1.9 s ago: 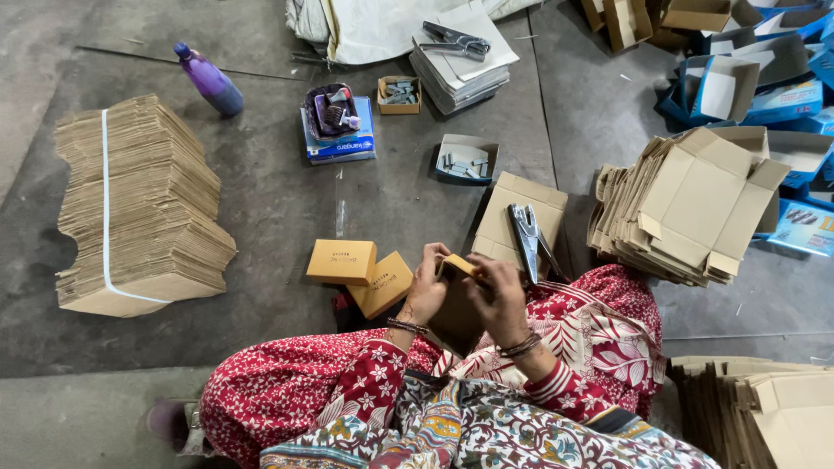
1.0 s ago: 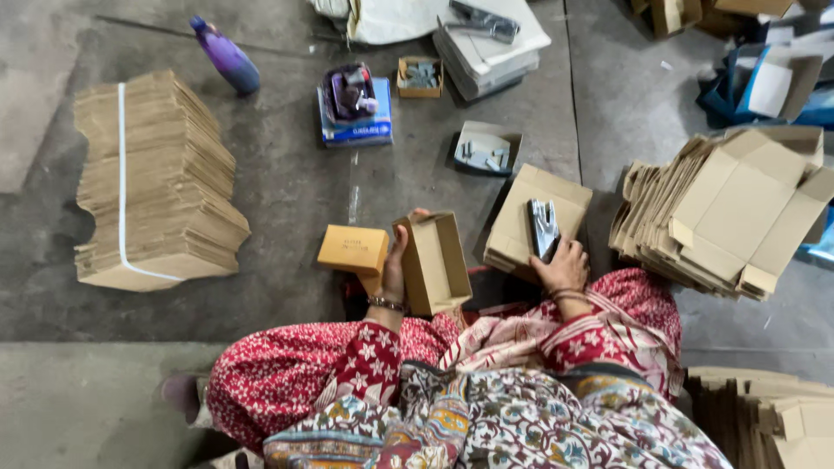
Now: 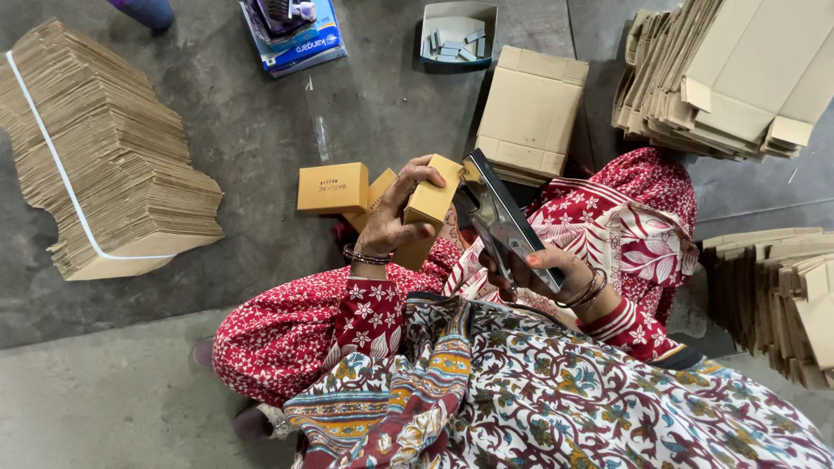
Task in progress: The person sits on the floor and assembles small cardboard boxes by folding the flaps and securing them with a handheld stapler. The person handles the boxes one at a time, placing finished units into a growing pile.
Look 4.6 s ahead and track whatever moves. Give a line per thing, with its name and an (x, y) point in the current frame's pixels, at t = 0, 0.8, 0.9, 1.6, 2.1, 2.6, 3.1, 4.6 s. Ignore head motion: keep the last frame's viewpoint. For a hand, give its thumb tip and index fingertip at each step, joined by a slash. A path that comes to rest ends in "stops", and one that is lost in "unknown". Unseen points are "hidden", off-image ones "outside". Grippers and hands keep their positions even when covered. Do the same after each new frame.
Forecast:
metal plier stapler: (506, 219) (491, 246) (489, 255) (519, 187) (587, 112) (588, 109) (553, 105) (544, 120)
small yellow cardboard box: (425, 208) (433, 213) (434, 215) (372, 201) (360, 218) stops
small yellow cardboard box: (532, 111) (532, 111) (532, 111) (532, 111) (540, 102) (557, 87) (487, 178) (426, 210)
left hand: (432, 234)/(439, 181) (442, 233)/(450, 189) (444, 240)/(452, 192) (428, 209)/(409, 170) (534, 132)/(519, 83) (520, 106)/(523, 50) (448, 198)/(426, 154) (381, 172)/(413, 150)
right hand: (535, 262)/(486, 248) (508, 305)/(479, 269) (519, 314)/(479, 277) (504, 224)/(502, 198) (552, 138)/(556, 138) (553, 127)/(561, 148) (525, 132)/(526, 99) (520, 151)/(564, 103)

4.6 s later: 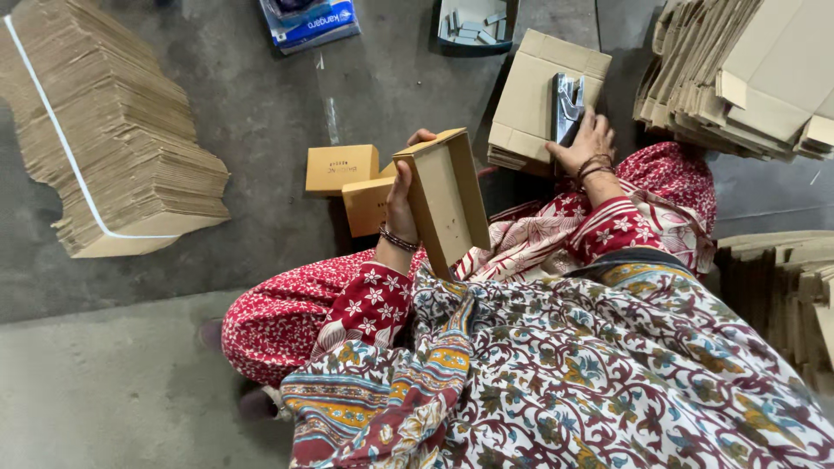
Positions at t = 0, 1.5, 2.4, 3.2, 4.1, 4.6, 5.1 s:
metal plier stapler: (566, 109) (509, 219) (519, 190) (557, 113) stops
small yellow cardboard box: (444, 202) (455, 205) (440, 164) (488, 205) (465, 212) (470, 222) (438, 198)
left hand: (400, 160)/(432, 138) (471, 231)/(471, 177) (455, 204)/(432, 128) (463, 204)/(470, 147) (446, 190)/(453, 149) (436, 168)/(483, 175) (394, 166)/(423, 142)
right hand: (539, 142)/(587, 93) (514, 265)/(508, 270) (510, 233)/(501, 196) (516, 169)/(510, 154) (467, 195)/(483, 152) (473, 168)/(475, 160) (535, 138)/(577, 108)

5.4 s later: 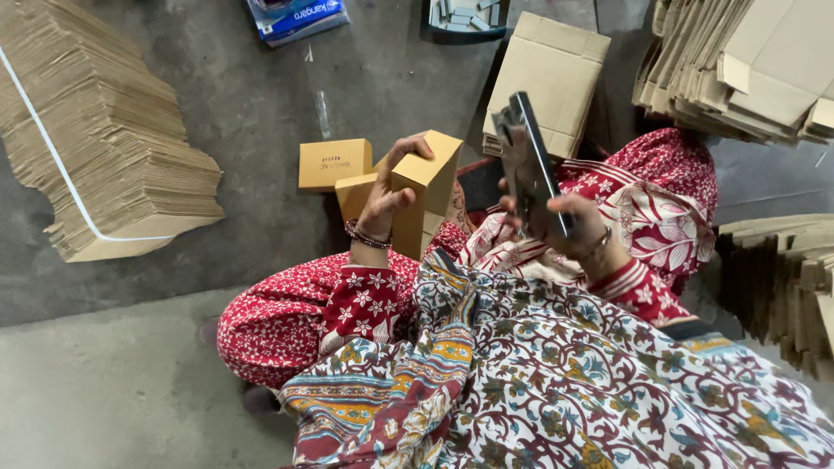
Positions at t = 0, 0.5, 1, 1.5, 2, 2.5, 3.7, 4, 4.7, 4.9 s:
metal plier stapler: (532, 167) (513, 216) (501, 222) (498, 247) (499, 249) (543, 158) (581, 119) (564, 123) (546, 147) (542, 145)
small yellow cardboard box: (424, 189) (431, 198) (438, 206) (438, 204) (439, 208) (377, 186) stops
small yellow cardboard box: (550, 83) (550, 83) (550, 83) (550, 83) (550, 83) (550, 83) (525, 114) (524, 114) (487, 86) (494, 151)
small stack of flat cardboard blanks: (547, 90) (547, 90) (547, 90) (547, 90) (547, 90) (547, 90) (560, 115) (502, 133) stops
left hand: (406, 196)/(423, 156) (435, 218)/(447, 170) (448, 236)/(457, 188) (446, 227)/(456, 183) (454, 235)/(460, 191) (434, 193)/(418, 151) (508, 156)/(457, 107) (510, 156)/(461, 109) (430, 130)/(415, 105) (436, 185)/(429, 159)
right hand: (554, 203)/(505, 187) (539, 265)/(499, 247) (512, 273)/(494, 260) (522, 305)/(491, 269) (507, 300)/(501, 291) (525, 205)/(520, 178) (547, 141)/(541, 126) (534, 152)/(535, 135) (533, 155)/(547, 103) (560, 111)/(532, 97)

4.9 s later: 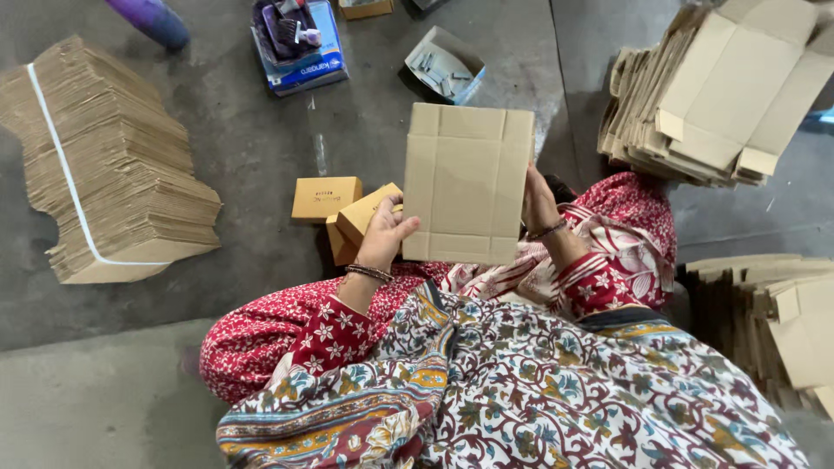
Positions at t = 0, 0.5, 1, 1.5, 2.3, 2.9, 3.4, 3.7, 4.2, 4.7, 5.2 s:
metal plier stapler: (514, 183) (501, 179) (485, 174) (485, 174) (494, 173) (480, 240) (479, 244) (469, 245) (478, 274) (474, 277) (481, 204)
small yellow cardboard box: (467, 184) (435, 220) (431, 240) (423, 251) (399, 233) (400, 221) (412, 227) (411, 228) (415, 230) (415, 232) (406, 198)
left hand: (418, 216)/(413, 193) (399, 196)/(394, 175) (374, 193)/(401, 195) (398, 202)/(410, 184) (367, 210)/(399, 184) (411, 244)/(419, 202) (431, 259)/(431, 214) (433, 256)/(432, 212) (432, 259)/(436, 216) (433, 265)/(439, 222) (415, 244)/(391, 168)
right hand: (527, 153)/(503, 142) (488, 188)/(485, 142) (470, 199)/(457, 186) (428, 205)/(440, 196) (493, 206)/(515, 161) (515, 286)/(475, 277) (500, 294)/(477, 280) (483, 302)/(468, 287) (516, 338)/(482, 308) (502, 335)/(485, 313) (479, 247)/(479, 207)

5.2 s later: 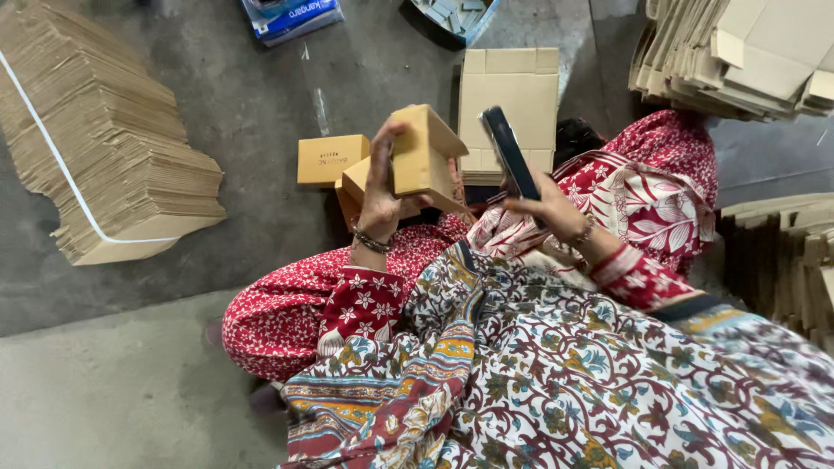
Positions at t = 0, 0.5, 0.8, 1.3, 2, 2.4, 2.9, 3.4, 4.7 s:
metal plier stapler: (509, 159) (513, 101) (513, 101) (513, 101) (513, 101) (513, 101) (518, 110) (522, 193) (504, 225)
small yellow cardboard box: (427, 159) (470, 145) (485, 172) (487, 206) (468, 206) (468, 211) (430, 188) (433, 184) (440, 194)
left hand: (435, 208)/(404, 123) (436, 216)/(384, 108) (451, 180)/(431, 121) (456, 190)/(473, 160) (460, 188)/(453, 144) (429, 162)/(467, 159) (389, 168)/(415, 135) (425, 205)/(437, 156) (454, 215)/(457, 171)
right hand: (503, 206)/(500, 161) (528, 115)/(512, 112) (521, 149)/(521, 141) (513, 156)/(490, 149) (475, 173)/(478, 159) (475, 154)/(476, 141) (510, 153)/(538, 122) (553, 232)/(514, 233) (544, 287)/(500, 265)

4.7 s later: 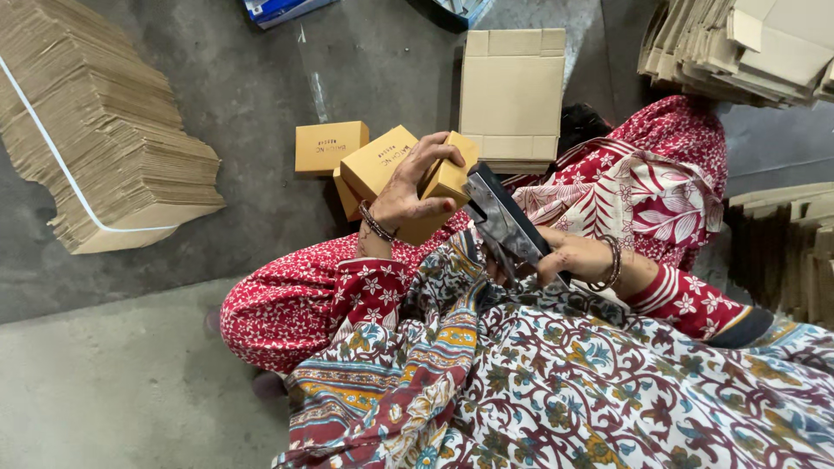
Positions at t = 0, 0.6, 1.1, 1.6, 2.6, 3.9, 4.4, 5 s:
metal plier stapler: (504, 219) (498, 198) (605, 88) (629, 70) (525, 98) (525, 98) (520, 108) (514, 195)
small yellow cardboard box: (375, 162) (375, 162) (413, 194) (368, 204) stops
small yellow cardboard box: (439, 185) (413, 164) (389, 160) (391, 152) stops
small yellow cardboard box: (512, 95) (512, 95) (512, 95) (528, 84) (487, 168) (460, 225) (419, 199) (420, 189)
left hand: (454, 207)/(457, 161) (439, 177)/(423, 136) (410, 143)/(386, 115) (515, 125)/(492, 77) (442, 172)/(433, 143) (428, 174)/(455, 140) (384, 158)/(406, 121) (426, 218)/(431, 155)
right hand: (545, 279)/(500, 257) (504, 252)/(484, 223) (555, 112)/(554, 121) (556, 112)/(554, 103) (544, 106)/(528, 82) (459, 162)/(459, 151) (520, 146)/(550, 94) (558, 246)/(502, 230)

